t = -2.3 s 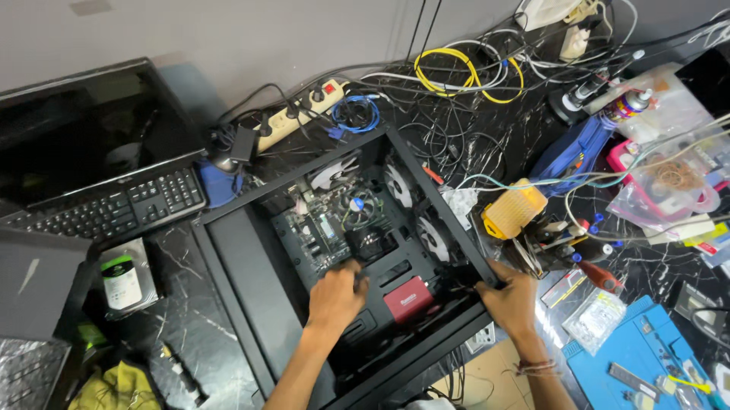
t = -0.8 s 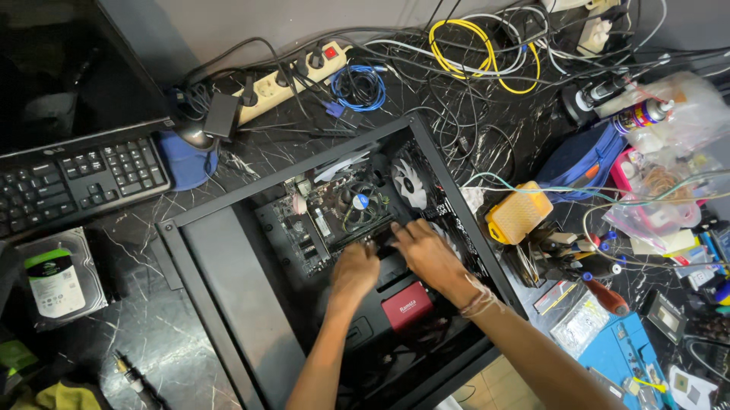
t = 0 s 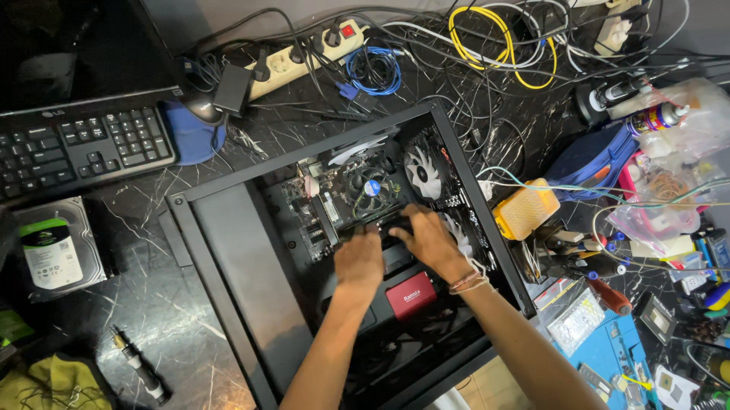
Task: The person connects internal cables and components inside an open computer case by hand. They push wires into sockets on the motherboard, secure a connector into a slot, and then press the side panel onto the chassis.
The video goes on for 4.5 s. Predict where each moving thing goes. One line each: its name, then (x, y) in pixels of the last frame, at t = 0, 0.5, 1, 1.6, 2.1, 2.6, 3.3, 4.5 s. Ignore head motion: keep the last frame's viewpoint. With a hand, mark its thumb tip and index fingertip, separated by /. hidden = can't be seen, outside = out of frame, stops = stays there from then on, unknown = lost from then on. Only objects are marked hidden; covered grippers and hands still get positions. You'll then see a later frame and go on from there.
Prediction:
left hand: (375, 258)/(375, 250) (372, 267)/(379, 228) (368, 263)/(377, 229) (366, 264)/(372, 234) (369, 263)/(381, 224) (379, 252)/(383, 226) (381, 234)/(385, 232) (384, 228)/(388, 230)
right hand: (394, 231)/(403, 217) (392, 227)/(401, 212) (394, 229)/(404, 213) (393, 228)/(400, 213) (391, 229)/(398, 212) (407, 228)/(400, 217) (409, 234)/(413, 225) (413, 229)/(415, 227)

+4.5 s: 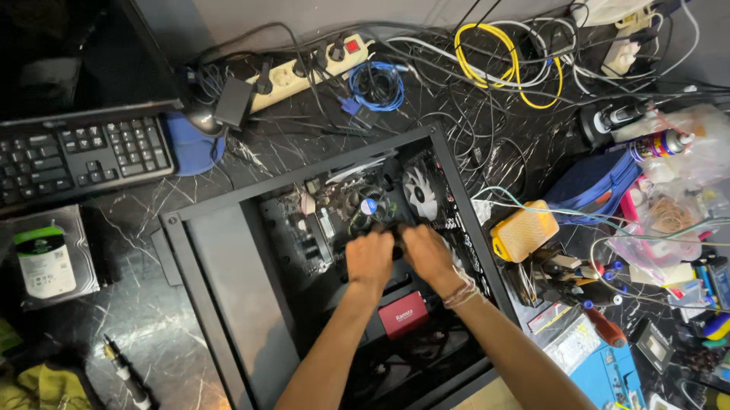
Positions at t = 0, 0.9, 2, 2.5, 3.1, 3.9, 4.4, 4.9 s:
black power cable with connector: (396, 239) (394, 236) (381, 253) (380, 250) (381, 255) (381, 256) (380, 253) (385, 260)
left hand: (381, 247)/(385, 249) (379, 245)/(382, 249) (373, 307)/(374, 301) (355, 309)/(352, 269) (363, 302)/(361, 277) (362, 294)/(359, 287) (370, 292)/(363, 287) (373, 302)/(357, 292)
right hand: (410, 249)/(413, 246) (410, 242)/(410, 242) (401, 251)/(403, 243) (397, 252)/(401, 250) (406, 260)/(402, 266) (400, 253)/(406, 247) (402, 248)/(408, 240) (404, 269)/(417, 256)

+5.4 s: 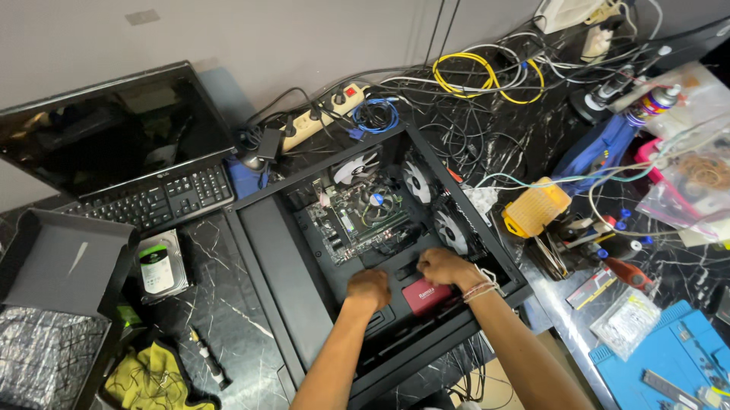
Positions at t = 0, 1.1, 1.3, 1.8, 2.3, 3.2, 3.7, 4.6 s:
black power cable with connector: (390, 245) (404, 235) (403, 233) (402, 231) (399, 233) (402, 229) stops
left hand: (388, 291)/(380, 289) (388, 263)/(385, 266) (387, 257)/(386, 262) (379, 265)/(378, 256) (367, 267)/(366, 250) (381, 249)/(388, 253) (383, 258)/(383, 250) (388, 260)/(385, 250)
right hand: (422, 269)/(420, 267) (418, 255)/(426, 267) (419, 241)/(428, 251) (412, 230)/(421, 243) (415, 229)/(421, 230) (415, 229)/(422, 239) (414, 227)/(424, 247) (414, 228)/(423, 249)

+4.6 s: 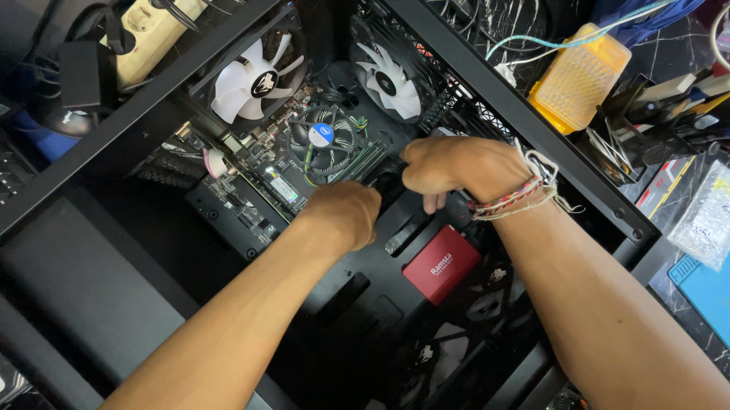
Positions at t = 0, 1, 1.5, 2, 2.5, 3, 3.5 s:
black open computer case: (325, 260) (325, 260) (325, 260) (333, 229) (320, 261) (277, 340) (290, 347)
black power cable with connector: (388, 184) (364, 171) (127, 304) stops
left hand: (369, 233)/(359, 216) (365, 226)/(360, 211) (373, 136)/(369, 143) (233, 69)/(212, 30) outside outside (315, 349)/(269, 294)
right hand: (403, 174)/(425, 205) (401, 180)/(411, 184) (456, 193)/(458, 203) (533, 303)/(528, 245) (634, 225)/(628, 142) (518, 181)/(424, 120) (484, 193)/(417, 146)

